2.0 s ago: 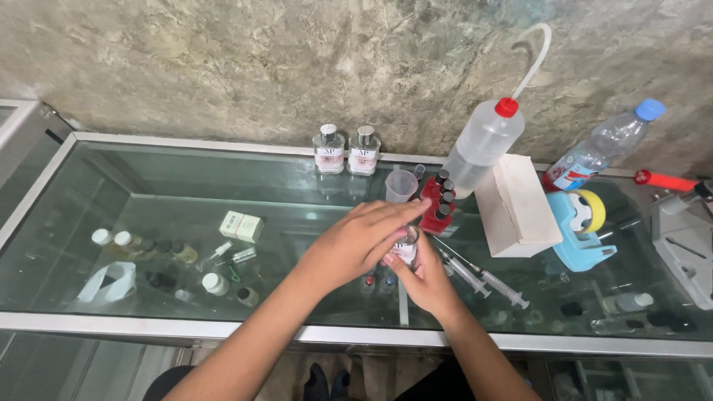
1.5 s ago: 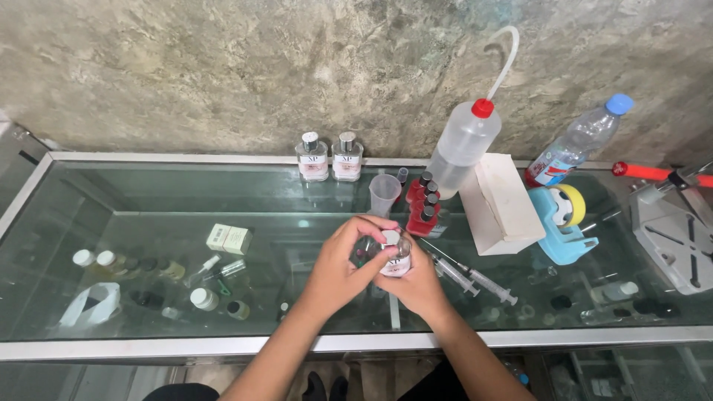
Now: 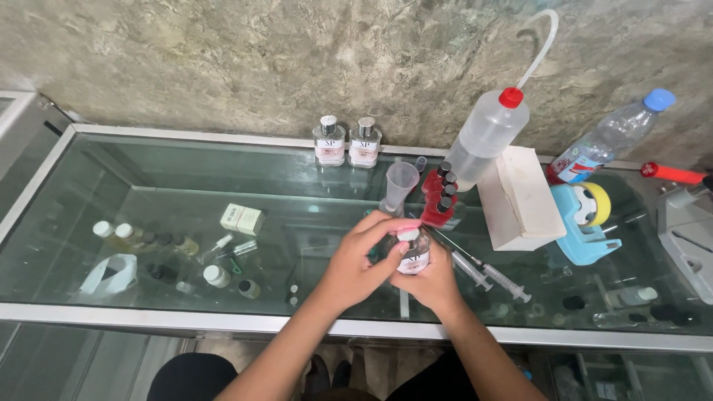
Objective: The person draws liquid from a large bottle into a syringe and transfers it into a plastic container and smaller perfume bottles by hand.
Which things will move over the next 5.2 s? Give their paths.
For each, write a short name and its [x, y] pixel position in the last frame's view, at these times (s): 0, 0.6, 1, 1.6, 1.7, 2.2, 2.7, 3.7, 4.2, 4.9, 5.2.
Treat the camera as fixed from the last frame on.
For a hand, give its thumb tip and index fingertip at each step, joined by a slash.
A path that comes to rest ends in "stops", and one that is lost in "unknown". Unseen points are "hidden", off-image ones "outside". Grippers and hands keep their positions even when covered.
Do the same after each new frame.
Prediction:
labelled glass perfume bottle: [413, 254] [424, 149] [417, 119] [403, 147] [404, 145] [399, 141] stops
silver spray cap with dip tube: [408, 234] [417, 111] [421, 92] [408, 133] [408, 127] [407, 120] stops
plastic syringe with long needle: [505, 283] [505, 283] [505, 283] [505, 283] [505, 283] [483, 263] [500, 255] [420, 136] [411, 171] [426, 172] [429, 174]
left hand: [405, 242]/[416, 222] [428, 157]/[428, 104] [416, 123]/[425, 86] [401, 149]/[413, 111] [397, 152]/[412, 110] [391, 191]/[375, 144] [407, 198]/[402, 186] [417, 201]/[409, 179] [416, 198]/[410, 177] [419, 198]/[416, 176] [420, 197]/[416, 178]
right hand: [395, 262]/[399, 244] [366, 271]/[386, 237] [362, 274]/[377, 252] [363, 273]/[375, 257] [363, 271]/[376, 256] [467, 281]/[472, 260] [512, 254]/[513, 246] [437, 121]/[434, 145] [445, 129]/[448, 152] [460, 136]/[474, 154] [481, 130]/[471, 152]

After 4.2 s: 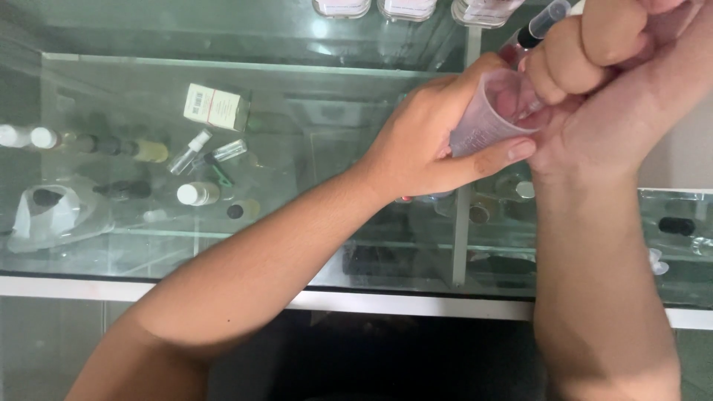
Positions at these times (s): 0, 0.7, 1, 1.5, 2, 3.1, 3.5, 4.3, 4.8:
clear plastic measuring cup: [496, 114] [505, 114] [506, 111] [503, 105] [502, 107] [507, 110] [510, 120] [509, 132] [509, 126]
plastic syringe with long needle: [537, 104] [566, 94] [565, 93] [563, 71] outside [662, 19] [669, 25] [673, 79] [666, 50]
left hand: [524, 150]/[515, 91] [530, 148]/[526, 87] [531, 148]/[526, 93] [525, 134]/[527, 89] [528, 144]/[523, 102] [530, 142]/[520, 110] [535, 156]/[530, 112] [531, 167]/[529, 110] [532, 159]/[528, 107]
right hand: outside/[643, 42] outside/[710, 49] outside/[710, 42] outside/[673, 7] outside outside outside/[687, 29] outside outside

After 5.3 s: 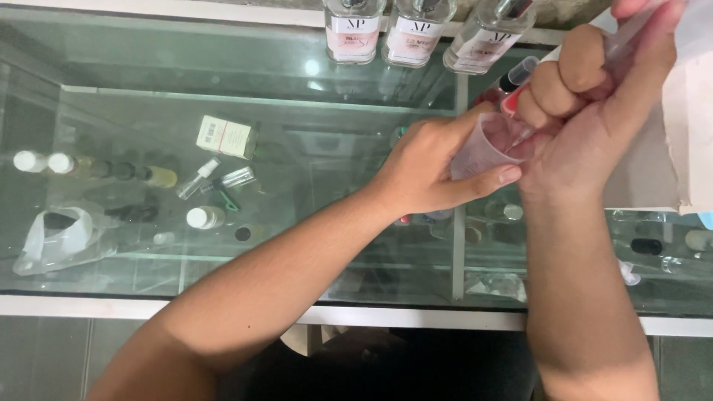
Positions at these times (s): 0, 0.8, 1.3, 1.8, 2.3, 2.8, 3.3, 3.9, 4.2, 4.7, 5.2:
plastic syringe with long needle: [590, 72] [526, 139] [528, 135] [581, 114] [575, 96] [579, 80] [598, 70] [639, 62] [635, 57] [577, 65] [591, 80]
left hand: [511, 173]/[507, 131] [516, 179]/[508, 139] [515, 179]/[510, 135] [514, 180]/[514, 131] [510, 172]/[504, 131] [509, 172]/[503, 136] [512, 174]/[503, 146] [515, 175]/[507, 142] [515, 173]/[502, 145] [508, 173]/[497, 138] [515, 178]/[504, 144]
right hand: [676, 23]/[615, 31] [623, 65]/[621, 105] [633, 66]/[626, 104] [663, 63]/[646, 102] [664, 55]/[628, 73] [664, 38]/[612, 32] [686, 25]/[622, 47] outside outside [638, 10]/outside [671, 17]/[630, 3]

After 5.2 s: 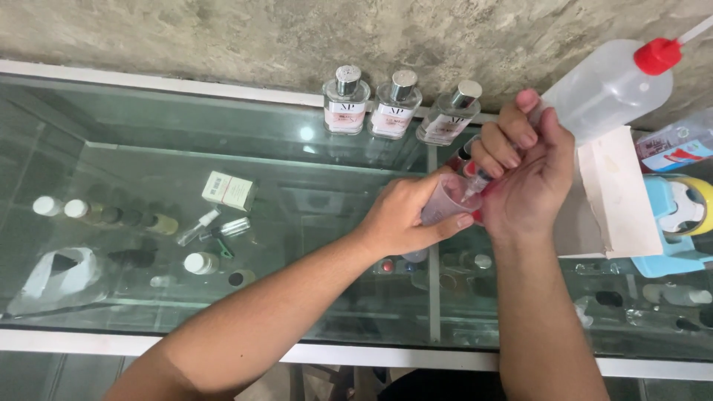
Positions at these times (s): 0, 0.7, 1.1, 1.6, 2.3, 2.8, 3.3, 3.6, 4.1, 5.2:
clear plastic measuring cup: [451, 199] [449, 202] [451, 201] [455, 202] [457, 206] [455, 205] [452, 214] [457, 230] [467, 244] [460, 277]
plastic syringe with long needle: [507, 150] [505, 156] [501, 143] [514, 156] [541, 167] [521, 149] [570, 171] [605, 195] [603, 210] [594, 359]
left hand: [468, 220]/[460, 196] [467, 221]/[457, 199] [469, 219]/[458, 198] [473, 223]/[465, 195] [477, 232]/[472, 203] [474, 229]/[468, 201] [472, 243]/[465, 211] [474, 261]/[477, 219] [478, 273]/[480, 231] [438, 345]/[463, 343]
right hand: [547, 115]/[521, 105] [560, 112]/[519, 88] [548, 108]/[524, 87] [577, 100]/[552, 85] [652, 102]/[613, 102] [593, 111]/[578, 55] [693, 158]/[626, 138] outside/[683, 179] [697, 186]/[692, 193] outside

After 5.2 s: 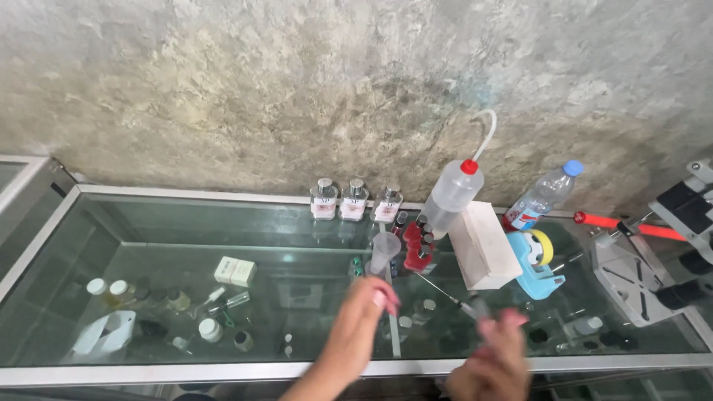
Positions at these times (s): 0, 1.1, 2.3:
plastic syringe with long needle: [479, 312] [426, 303] [423, 309]
left hand: [378, 292]/[398, 306] [423, 265]/[431, 292] [421, 277]/[432, 302]
right hand: [469, 363]/[468, 362] [417, 334]/[419, 329] [419, 353]/[425, 353]

